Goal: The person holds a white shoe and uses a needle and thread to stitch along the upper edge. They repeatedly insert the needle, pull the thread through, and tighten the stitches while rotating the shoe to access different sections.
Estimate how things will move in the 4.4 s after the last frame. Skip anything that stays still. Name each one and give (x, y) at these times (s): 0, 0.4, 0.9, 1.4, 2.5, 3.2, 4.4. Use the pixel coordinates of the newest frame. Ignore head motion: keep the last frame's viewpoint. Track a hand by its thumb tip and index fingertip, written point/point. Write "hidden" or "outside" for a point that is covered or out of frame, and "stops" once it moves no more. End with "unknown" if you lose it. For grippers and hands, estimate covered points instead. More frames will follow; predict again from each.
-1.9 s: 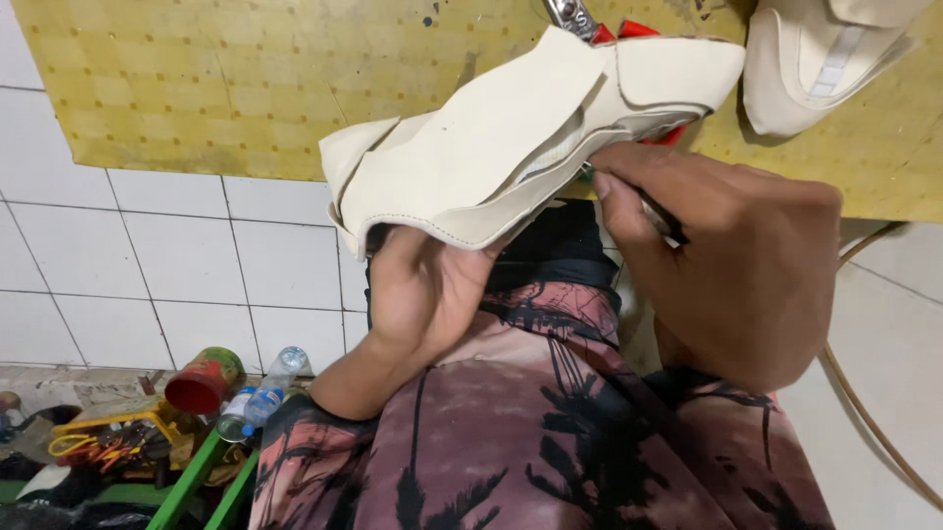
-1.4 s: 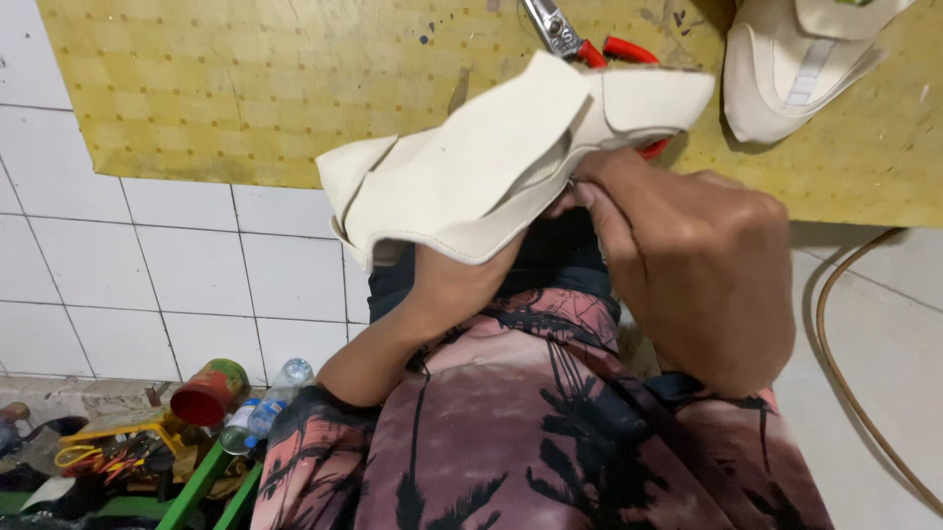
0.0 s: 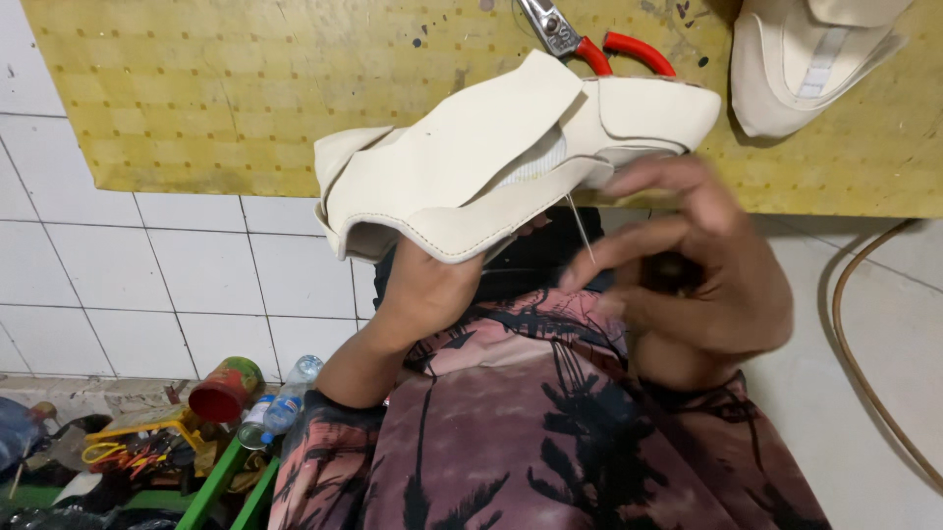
stitching needle with thread: (589, 250) (561, 211) (569, 199) (577, 186) (577, 185) hidden (577, 178)
left hand: (509, 225)/(520, 194) (501, 235)/(501, 185) (407, 192)/(456, 146) (527, 238)/(511, 169) (513, 253)/(514, 212) (523, 211)/(529, 177) (528, 209)/(532, 170)
right hand: (603, 311)/(591, 251) (573, 289)/(562, 232) (781, 161)/(773, 168) (587, 170)/(597, 186) (604, 173)/(587, 185) (666, 229)/(623, 197) (609, 202)/(598, 182)

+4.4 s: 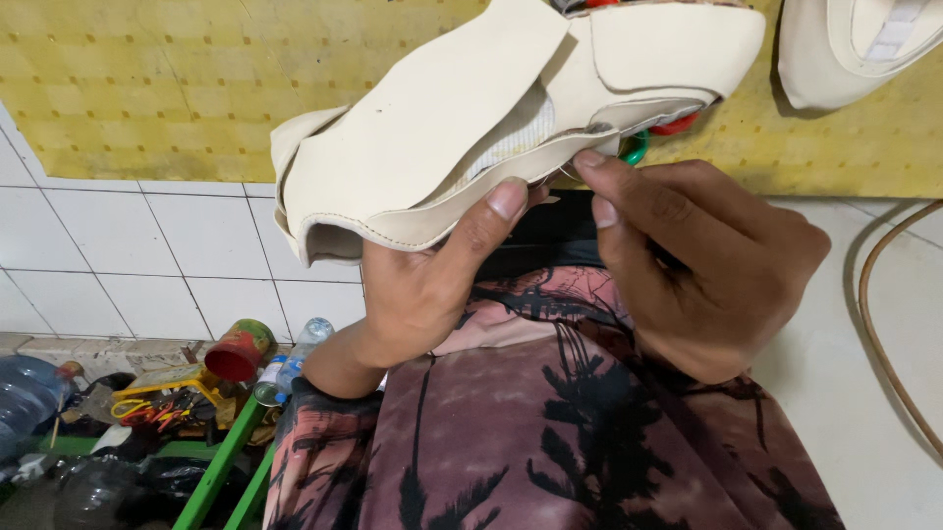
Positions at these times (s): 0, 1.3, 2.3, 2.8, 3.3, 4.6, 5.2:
stitching needle with thread: (578, 168) (567, 153) (566, 149) (562, 141) (566, 148) (568, 181) (588, 155)
left hand: (517, 206)/(524, 157) (529, 238)/(539, 188) (518, 245)/(514, 181) (510, 242)/(506, 185) (515, 205)/(529, 148) (529, 212)/(525, 156) (522, 199)/(530, 188)
right hand: (616, 194)/(602, 176) (616, 181)/(583, 168) (619, 165)/(575, 170) (594, 155)/(576, 134) (593, 152)/(583, 139) (599, 194)/(582, 202) (626, 162)/(613, 156)

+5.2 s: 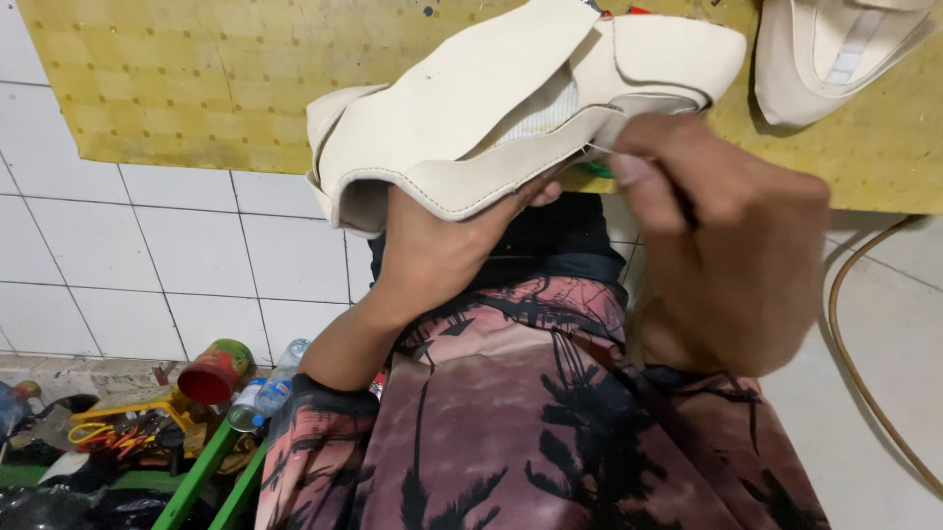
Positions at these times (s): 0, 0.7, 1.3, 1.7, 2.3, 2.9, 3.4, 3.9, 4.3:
white shoe with loose straps: (504, 116) (510, 120) (568, 145) (535, 143) (516, 183) (506, 195) (508, 198) stops
stitching needle with thread: (601, 149) (601, 210) (550, 201) hidden hidden hidden hidden hidden hidden
left hand: (545, 182)/(550, 176) (513, 187)/(514, 141) (526, 223)/(534, 232) (516, 243)/(479, 285) (513, 234)/(518, 185) (443, 252)/(471, 214) (525, 254)/(520, 204) (528, 253)/(522, 213) (530, 256)/(524, 218)
right hand: (636, 152)/(621, 152) (599, 283)/(617, 174) (598, 253)/(601, 194) (805, 136)/(828, 83) (563, 204)/(547, 168) (557, 188)/(547, 211) (572, 190)/(566, 215) (579, 195)/(564, 219) (579, 195)/(561, 219)

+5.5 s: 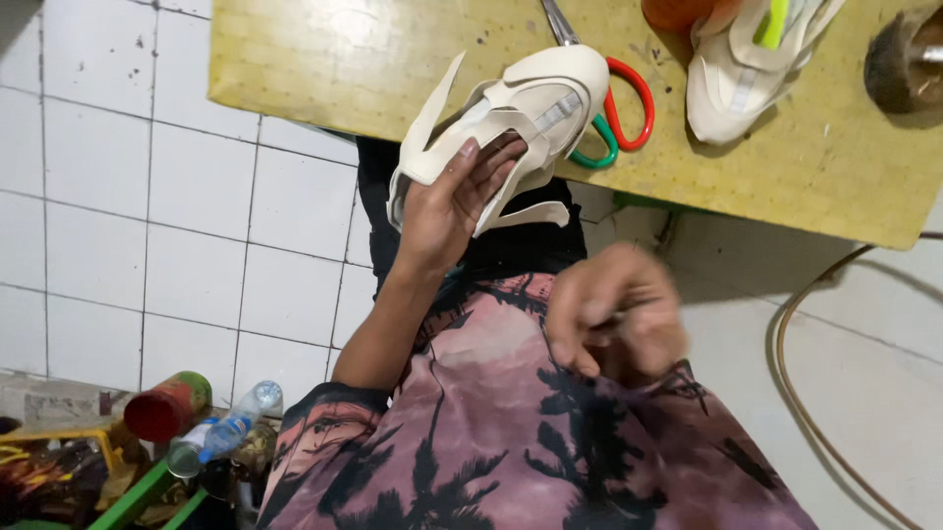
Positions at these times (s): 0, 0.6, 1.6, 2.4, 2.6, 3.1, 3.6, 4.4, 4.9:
white shoe with loose straps: (498, 140) (482, 119) (486, 128) (517, 106) (520, 109) (518, 110) (522, 112) stops
stitching needle with thread: hidden hidden (521, 122) (579, 107) (577, 110) (579, 108) (581, 106) (580, 112) (576, 114)
left hand: (472, 153)/(499, 132) (478, 126)/(500, 109) (508, 151)/(506, 125) (560, 134)/(563, 96) (551, 140)/(557, 99) (553, 133)/(566, 106) (556, 134)/(572, 109) (555, 139)/(567, 110) (551, 144)/(546, 105)
right hand: (647, 379)/(588, 331) (469, 320)/(454, 294) (551, 147)/(532, 119) (606, 127)/(596, 106) (603, 130)/(595, 107) (612, 124)/(595, 112) (609, 120)/(598, 112) (615, 127)/(596, 115) (625, 141)/(581, 121)

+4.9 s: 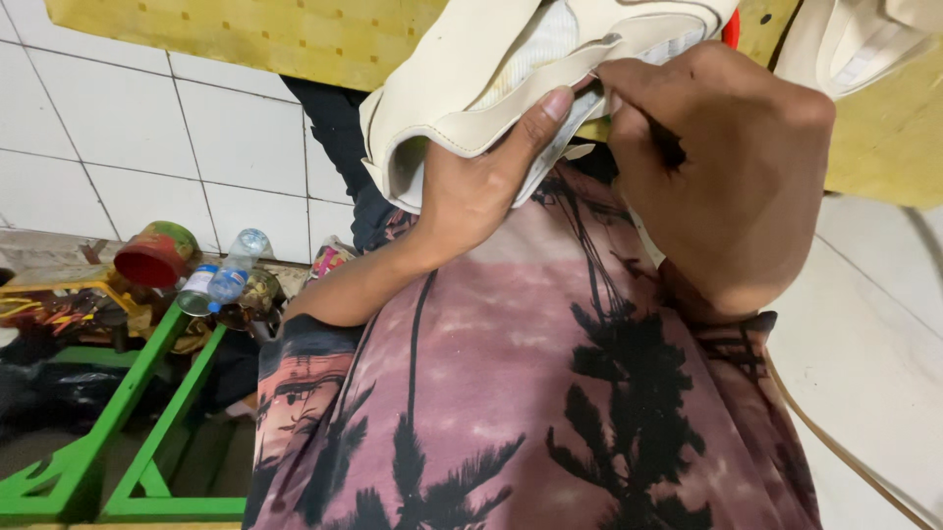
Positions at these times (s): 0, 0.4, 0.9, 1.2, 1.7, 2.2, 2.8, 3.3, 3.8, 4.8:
white shoe with loose straps: (533, 77) (522, 66) (513, 62) (516, 64) (508, 60) (510, 64) (515, 63) (523, 68) (529, 64) (510, 84)
stitching needle with thread: (594, 77) (584, 70) (578, 58) (584, 57) (578, 57) (571, 53) (574, 47) (582, 61) (595, 76) (578, 96)
left hand: (565, 110)/(560, 62) (556, 112)/(546, 58) (549, 95)/(564, 51) (555, 92)/(573, 58) (559, 88)/(573, 61) (562, 91)/(562, 56) (559, 90)/(564, 59) (563, 97)/(564, 64) (569, 105)/(577, 66) (529, 120)/(536, 104)
right hand: (645, 111)/(598, 85) (638, 103)/(592, 87) (622, 73)/(586, 65) (620, 69)/(589, 70) (616, 64)/(592, 80) (615, 61)/(602, 113) (598, 56)/(601, 95) (591, 68)/(622, 125) (604, 88)/(615, 114) (598, 112)/(597, 117)

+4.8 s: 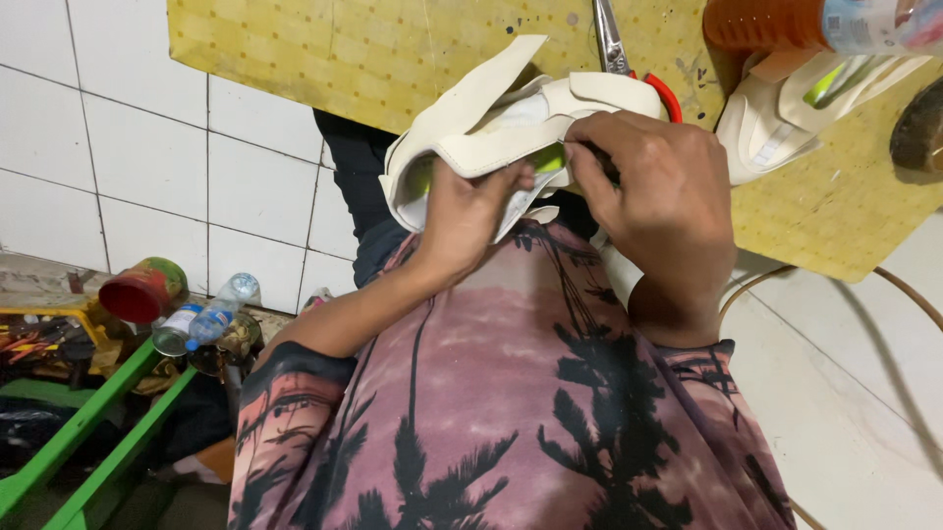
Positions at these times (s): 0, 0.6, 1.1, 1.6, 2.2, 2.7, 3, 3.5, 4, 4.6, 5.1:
white shoe with loose straps: (513, 138) (519, 145) (519, 145) (519, 146) (521, 151) (521, 154) (521, 162) stops
stitching needle with thread: (563, 143) (568, 153) (568, 152) (567, 156) (599, 171) (575, 207) hidden hidden hidden hidden hidden
left hand: (525, 167)/(531, 155) (549, 168)/(553, 165) (551, 175)/(548, 175) (548, 177)/(551, 175) (531, 173)/(552, 164) (529, 183)/(551, 177) (531, 189)/(541, 166) (522, 182)/(531, 165) (516, 189)/(532, 159) (506, 176)/(519, 159) (537, 199)/(542, 168)
right hand: (577, 154)/(577, 160) (585, 157)/(589, 173) (583, 162)/(580, 173) (579, 161)/(577, 165) (613, 177)/(603, 189) (594, 253)/(578, 196) (605, 243)/(586, 222) (569, 236)/(562, 182) (568, 236)/(574, 178) (598, 183)/(593, 173) (583, 168)/(574, 167)

